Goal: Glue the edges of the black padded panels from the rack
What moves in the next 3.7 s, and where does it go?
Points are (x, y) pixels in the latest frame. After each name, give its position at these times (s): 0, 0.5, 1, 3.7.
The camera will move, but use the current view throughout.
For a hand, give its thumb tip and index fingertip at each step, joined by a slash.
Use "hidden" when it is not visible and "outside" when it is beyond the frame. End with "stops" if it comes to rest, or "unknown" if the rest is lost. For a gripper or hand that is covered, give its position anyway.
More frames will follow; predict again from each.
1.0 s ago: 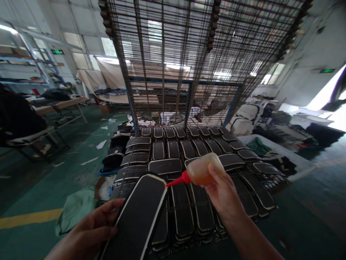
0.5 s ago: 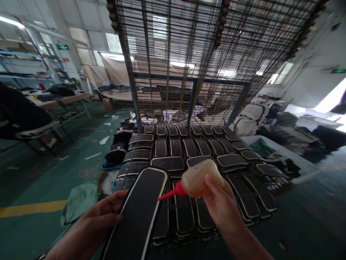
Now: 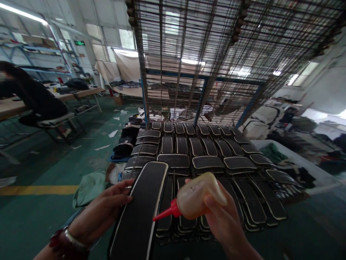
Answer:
glue squeeze bottle with red nozzle: (196, 197) (190, 203) (197, 179) (185, 184)
black padded panel with white edging: (141, 211) (135, 200) hidden (156, 187)
left hand: (137, 198)/(137, 181) (126, 189)/(127, 176) unknown
right hand: (207, 194)/(201, 178) (200, 203)/(194, 183) (208, 178)/(204, 167) (189, 174)/(181, 175)

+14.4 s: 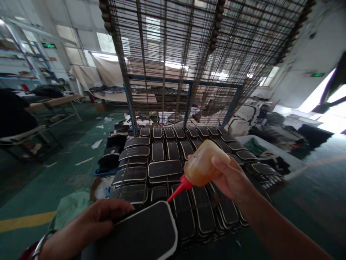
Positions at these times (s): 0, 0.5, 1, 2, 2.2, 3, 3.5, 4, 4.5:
glue squeeze bottle with red nozzle: (203, 165) (200, 170) (198, 179) (199, 177) (196, 181) (172, 221) (170, 226) (182, 207) (173, 224)
black padded panel with white edging: (135, 235) (132, 244) (125, 252) (125, 228) (123, 232) (114, 240) (110, 223) (117, 207) (120, 210)
left hand: (118, 231)/(136, 213) (110, 241)/(133, 226) (105, 245)/(125, 227) (111, 238)/(117, 211) (109, 239)/(114, 213) (104, 224)/(110, 203) (94, 217)/(99, 198) (101, 219)/(101, 204) (105, 221)/(107, 200)
right hand: (213, 157)/(203, 152) (208, 164)/(201, 158) (206, 172)/(199, 164) (206, 171)/(203, 170) (203, 176)/(200, 176) (182, 218)/(180, 198) (181, 225)/(178, 201) (192, 210)/(191, 189) (184, 227)/(182, 203)

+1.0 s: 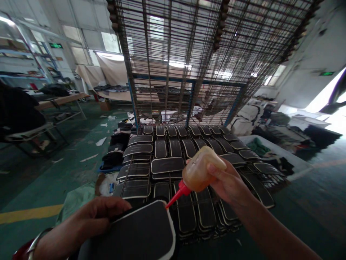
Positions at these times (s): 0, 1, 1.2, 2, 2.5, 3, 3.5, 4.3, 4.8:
glue squeeze bottle with red nozzle: (201, 170) (201, 170) (198, 174) (176, 208) (174, 213) (185, 198) (177, 212) (191, 192) (187, 199)
black padded panel with white edging: (132, 235) (132, 215) (130, 218) (122, 225) (117, 211) (124, 197) (126, 200) (123, 195) (149, 180)
left hand: (114, 227)/(132, 214) (120, 222)/(124, 200) (118, 223)/(122, 201) (113, 211)/(117, 193) (104, 205)/(107, 188) (109, 207)/(108, 194) (113, 209)/(114, 191) (113, 206)/(107, 202) (152, 193)/(146, 189)
right hand: (208, 164)/(201, 157) (208, 165)/(205, 165) (205, 169)/(202, 170) (185, 205)/(183, 189) (184, 212)/(181, 192) (194, 201)/(193, 182) (186, 214)/(185, 194) (195, 188)/(192, 182) unknown

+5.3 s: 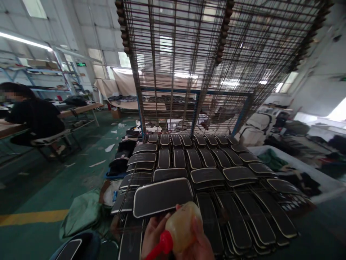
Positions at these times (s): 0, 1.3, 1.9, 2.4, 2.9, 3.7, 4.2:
glue squeeze bottle with red nozzle: (182, 227) (215, 175) (214, 178) (206, 195) (192, 216) (174, 238) (172, 187)
black padded panel with white edging: (163, 196) (151, 221) (151, 218) (145, 224) (135, 233) (124, 225) (137, 233)
left hand: (166, 224)/(160, 215) (124, 227)/(139, 196) (128, 237)/(141, 203) (137, 239)/(144, 220) (135, 230)/(144, 215) (124, 217)/(129, 204) (134, 235)/(143, 216)
right hand: (192, 218)/(181, 211) (225, 172)/(218, 163) (223, 173)/(221, 171) (214, 189)/(211, 183) (203, 216)/(200, 197) (185, 232)/(182, 215) (176, 185)/(181, 180)

